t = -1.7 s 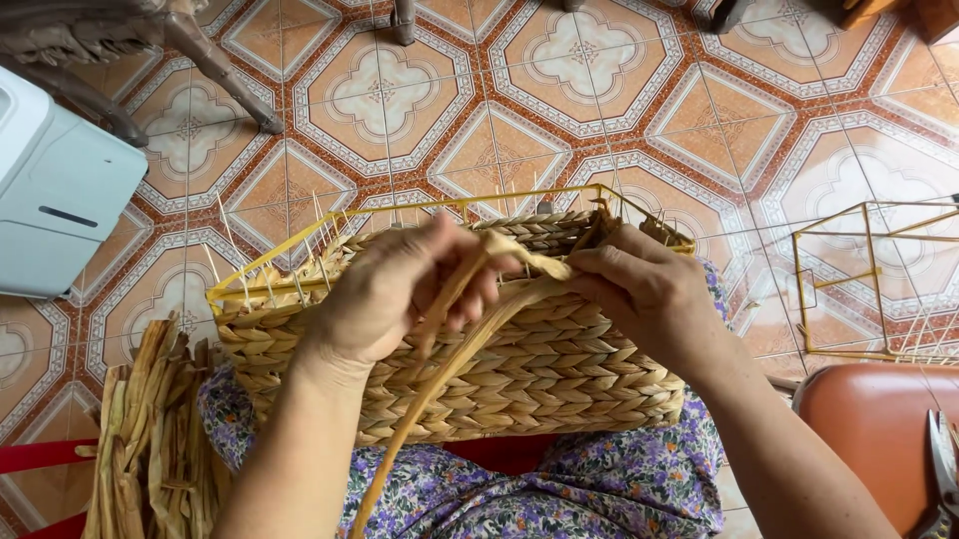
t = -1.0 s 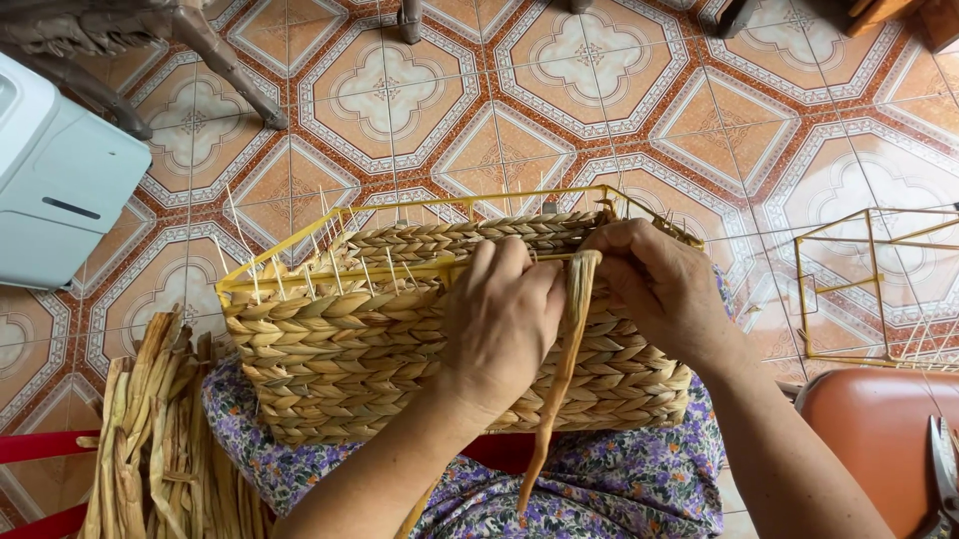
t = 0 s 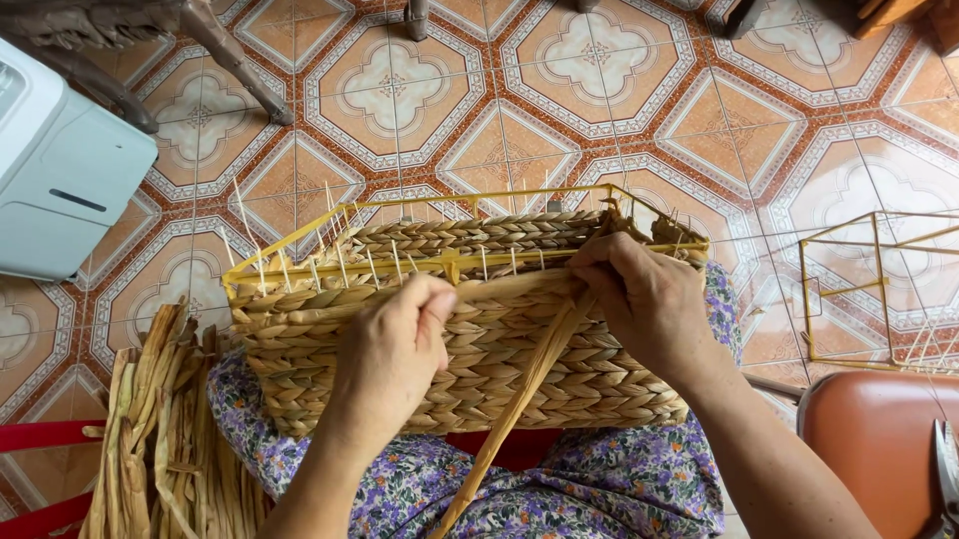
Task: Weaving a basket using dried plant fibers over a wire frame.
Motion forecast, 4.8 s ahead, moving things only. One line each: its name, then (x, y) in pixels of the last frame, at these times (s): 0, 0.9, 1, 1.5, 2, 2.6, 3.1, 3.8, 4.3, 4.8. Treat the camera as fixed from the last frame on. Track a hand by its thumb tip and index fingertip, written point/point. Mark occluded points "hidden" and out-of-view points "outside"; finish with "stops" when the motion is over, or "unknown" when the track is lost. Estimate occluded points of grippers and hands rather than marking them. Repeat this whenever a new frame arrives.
woven basket on yellow wire frame: (465, 332) (469, 332) (469, 331) (473, 331) (477, 328) (476, 332) (480, 332) (483, 328) (483, 332) (493, 329)
short dried fiber strand: (435, 296) (407, 339) (404, 345) (385, 374) (522, 312) (449, 224) (386, 147) (356, 210) (392, 269) (395, 317)
long dried fiber strand: (509, 412) (483, 396) (512, 390) (518, 389) (293, 354) (276, 341) (393, 358) (522, 293) (458, 373) (433, 405)
left hand: (457, 299)/(456, 306) (528, 275)/(549, 263) (545, 271)/(555, 263) (560, 310)/(550, 296) (501, 288)/(480, 256) (498, 311)/(501, 279) (449, 244)/(491, 246) (506, 296)/(490, 254) (465, 313)/(443, 313) (387, 333)/(371, 329)
right hand: (584, 265)/(589, 261) (571, 271)/(572, 252) (579, 269)/(579, 249) (566, 265)/(563, 249) (556, 283)/(558, 265) (582, 265)/(578, 247) (547, 267)/(549, 251) (545, 273)/(526, 252) (536, 267)/(543, 262) (551, 276)/(554, 261)

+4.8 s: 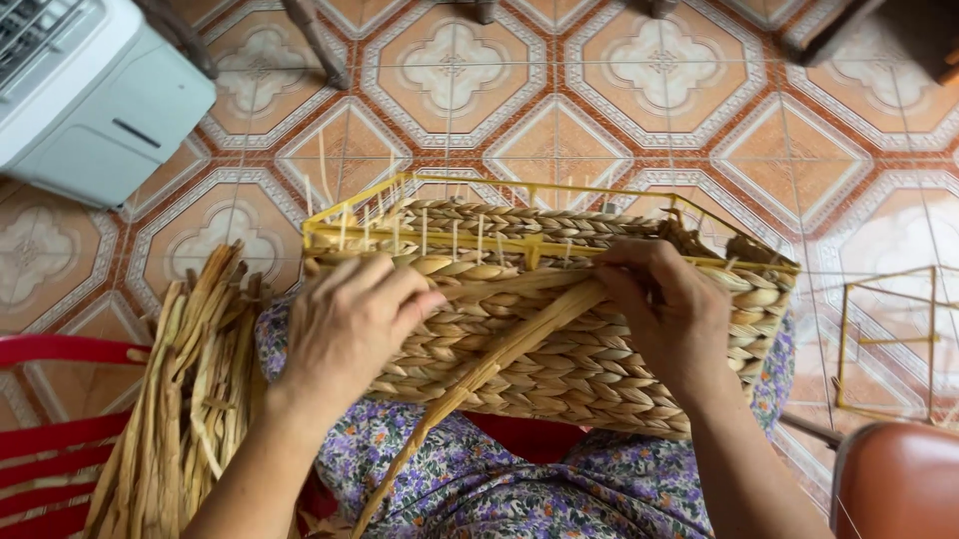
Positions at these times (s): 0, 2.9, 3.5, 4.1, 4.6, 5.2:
woven basket on yellow wire frame: (539, 317) hidden (583, 291) stops
metal scissors with dark handles: outside outside outside outside outside (774, 461)
short dried fiber strand: (450, 292) (491, 272) stops
long dried fiber strand: (465, 386) (520, 345) stops
long thick dried fiber strand: hidden (256, 413) (558, 396) (488, 396) (577, 348) (656, 392)
brown fiber end piece: hidden (276, 311) (610, 373) (529, 289) (636, 306) (777, 358)
left hand: (433, 309)/(417, 303) (266, 349)/(277, 324) (555, 407)/(554, 396) (500, 354)/(507, 332) (571, 352)/(576, 336) (681, 400)/(682, 378)

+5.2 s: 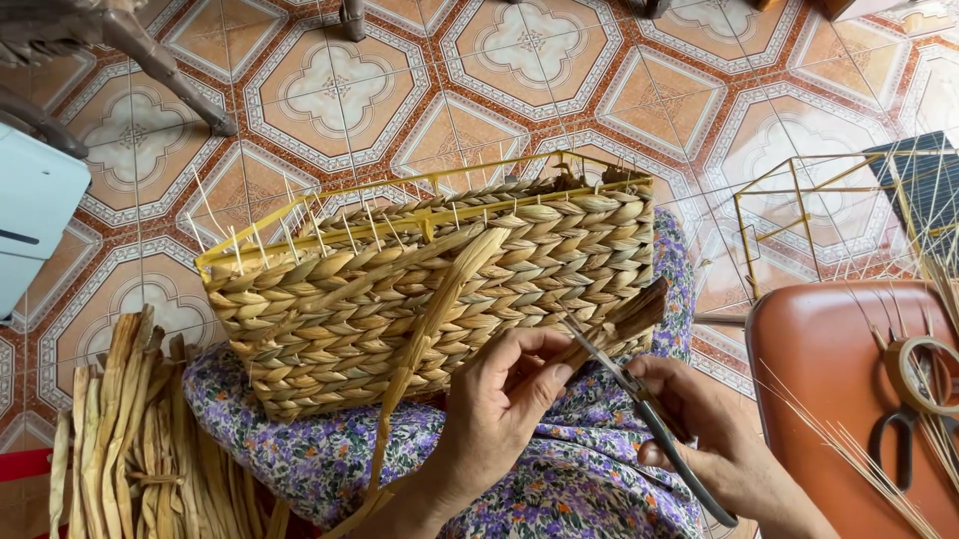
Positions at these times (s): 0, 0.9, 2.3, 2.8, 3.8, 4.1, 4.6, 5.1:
woven basket on yellow wire frame: (435, 292) (435, 292) (409, 289) (407, 291) (420, 292) (429, 294) stops
metal scissors with dark handles: (644, 407) (877, 417) (782, 377) stops
short dried fiber strand: (367, 281) (367, 281) (316, 283) (239, 313) (289, 306) (304, 304) (341, 320) (383, 336)
long dried fiber strand: (412, 352) (412, 352) hidden (409, 257) (333, 139) (382, 188) (396, 150) (315, 291)
long thick dried fiber strand: (547, 370) (320, 319) (344, 368) (372, 364) (389, 371) (381, 403) (366, 461) (413, 406)
brown fiber end piece: (637, 311) (592, 417) stops
left hand: (568, 371)/(568, 350) (330, 311)/(323, 289) (468, 304)/(467, 239) (414, 265)/(416, 256) (440, 236)/(461, 223) (479, 249)/(477, 242) (448, 281)/(437, 258) (260, 342)/(236, 348)
right hand: (635, 450)/(635, 378) (852, 352)/(859, 320) (496, 213)/(501, 200) (481, 254)/(474, 229) (492, 229)/(496, 216) (505, 227)/(501, 214) (488, 246)/(489, 234) (484, 237)/(492, 230)

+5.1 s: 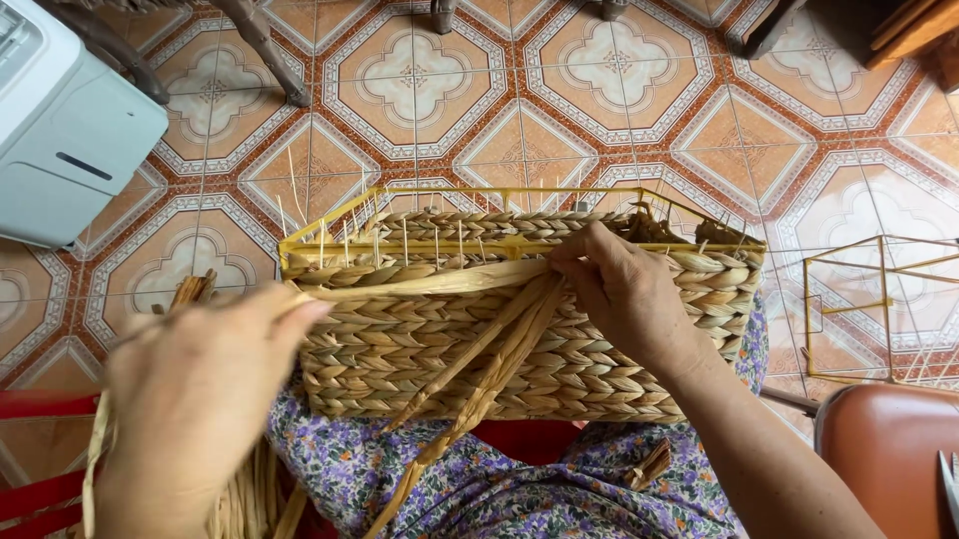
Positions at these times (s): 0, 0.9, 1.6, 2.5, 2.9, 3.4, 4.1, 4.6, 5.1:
short dried fiber strand: (468, 356) hidden hidden (475, 379) (513, 355) stops
long dried fiber strand: (390, 289) (401, 231) (489, 278) (452, 295) (503, 279) (512, 281) stops
long thick dried fiber strand: (465, 419) (424, 254) (379, 236) (392, 287) (396, 292) (421, 345) (462, 355) (541, 203) (504, 254)
left hand: (329, 331)/(304, 332) (468, 306)/(440, 281) (480, 299)/(464, 285) (498, 294)/(468, 251) (520, 276)/(507, 266) (518, 274)/(499, 252) (526, 279)/(512, 268) (510, 281)/(498, 266) (500, 278)/(483, 259)
right hand: (562, 261)/(571, 254) (536, 271)/(535, 245) (535, 263)/(543, 243) (561, 287)/(533, 253) (555, 205)/(541, 198) (529, 251)/(522, 251) (539, 236)/(521, 233) (549, 207)/(541, 209) (540, 224)/(520, 226)

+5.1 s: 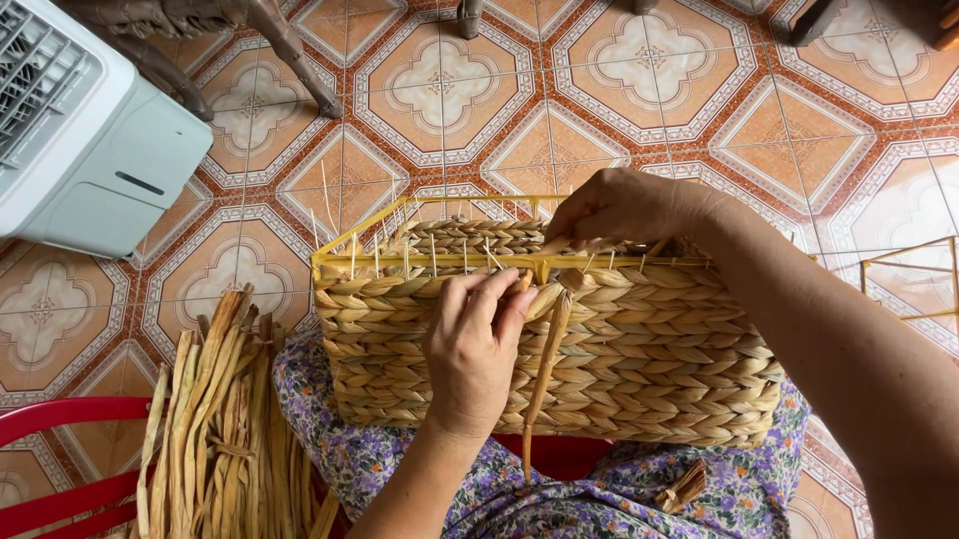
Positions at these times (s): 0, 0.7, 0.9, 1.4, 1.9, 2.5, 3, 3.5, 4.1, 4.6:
woven basket on yellow wire frame: (548, 332) (545, 330) (545, 328) (550, 327) (550, 327) (561, 335) (563, 326) (565, 333) (566, 330) (574, 329)
short dried fiber strand: (542, 382) (542, 382) (542, 382) (542, 382) (542, 382) (542, 382) (542, 382) (520, 351) (468, 305) (494, 400)
long dried fiber strand: (539, 302) (478, 404) (478, 404) (478, 404) (478, 404) (478, 404) (525, 371) hidden hidden hidden
long thick dried fiber strand: (532, 266) (411, 390) (402, 399) (410, 408) (351, 357) (364, 409) (387, 446) (390, 406) (392, 367) (410, 404)
left hand: (529, 292)/(511, 274) (319, 427)/(309, 409) (320, 428)/(301, 397) (491, 361)/(451, 291) (412, 309)/(410, 300) (385, 390)/(369, 362) (571, 462)/(503, 399) (518, 351)/(505, 351) (494, 307)/(517, 295) (565, 356)/(552, 329)
right hand: (568, 235)/(548, 237) (562, 261)/(555, 251) (551, 255)/(540, 249) (602, 231)/(592, 202) (667, 271)/(680, 234) (792, 306)/(775, 292) (781, 297)/(769, 279) (733, 316)/(748, 281) (558, 287)/(567, 273) (551, 293)/(549, 283)

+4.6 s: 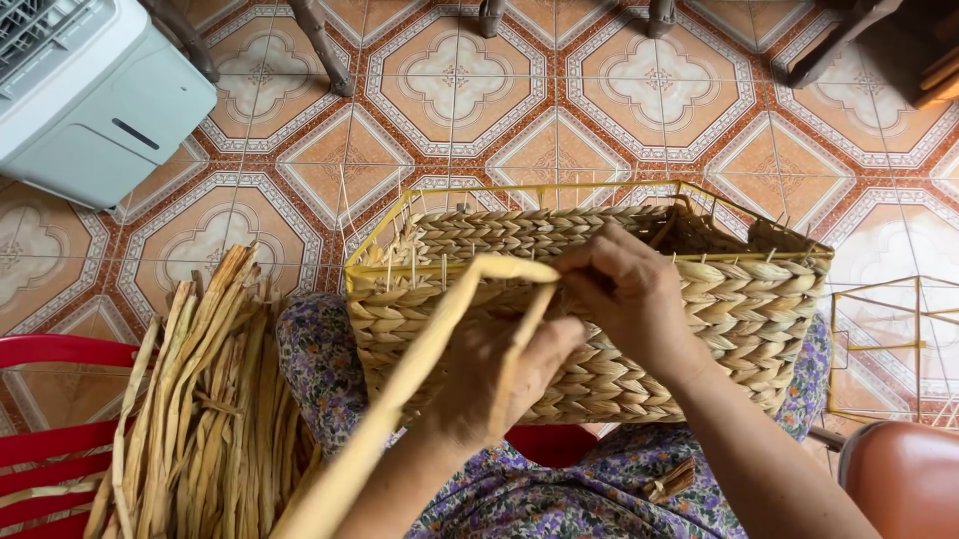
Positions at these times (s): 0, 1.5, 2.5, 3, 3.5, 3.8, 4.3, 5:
short dried fiber strand: (514, 356) hidden (497, 357) (516, 324) (534, 292) (521, 330) (469, 283) (433, 313)
long dried fiber strand: hidden (496, 359) (333, 318) (382, 311) (434, 304) (467, 300) (305, 269) (229, 222)
long thick dried fiber strand: (412, 367) (398, 422) (429, 389) (389, 365) (470, 119) (242, 251) (442, 401) (376, 335)
left hand: (578, 329)/(570, 301) (535, 264)/(541, 257) (451, 311)/(431, 295) (463, 287)/(478, 280) (524, 277)/(523, 271) (539, 331)/(538, 316) (439, 284)/(431, 267) (384, 266)/(425, 283)
right hand: (562, 275)/(562, 264) (569, 263)/(571, 252) (544, 261)/(549, 245) (523, 295)/(522, 266) (545, 263)/(543, 256) (526, 269)/(523, 263) (536, 253)/(540, 245) (494, 277)/(493, 259)

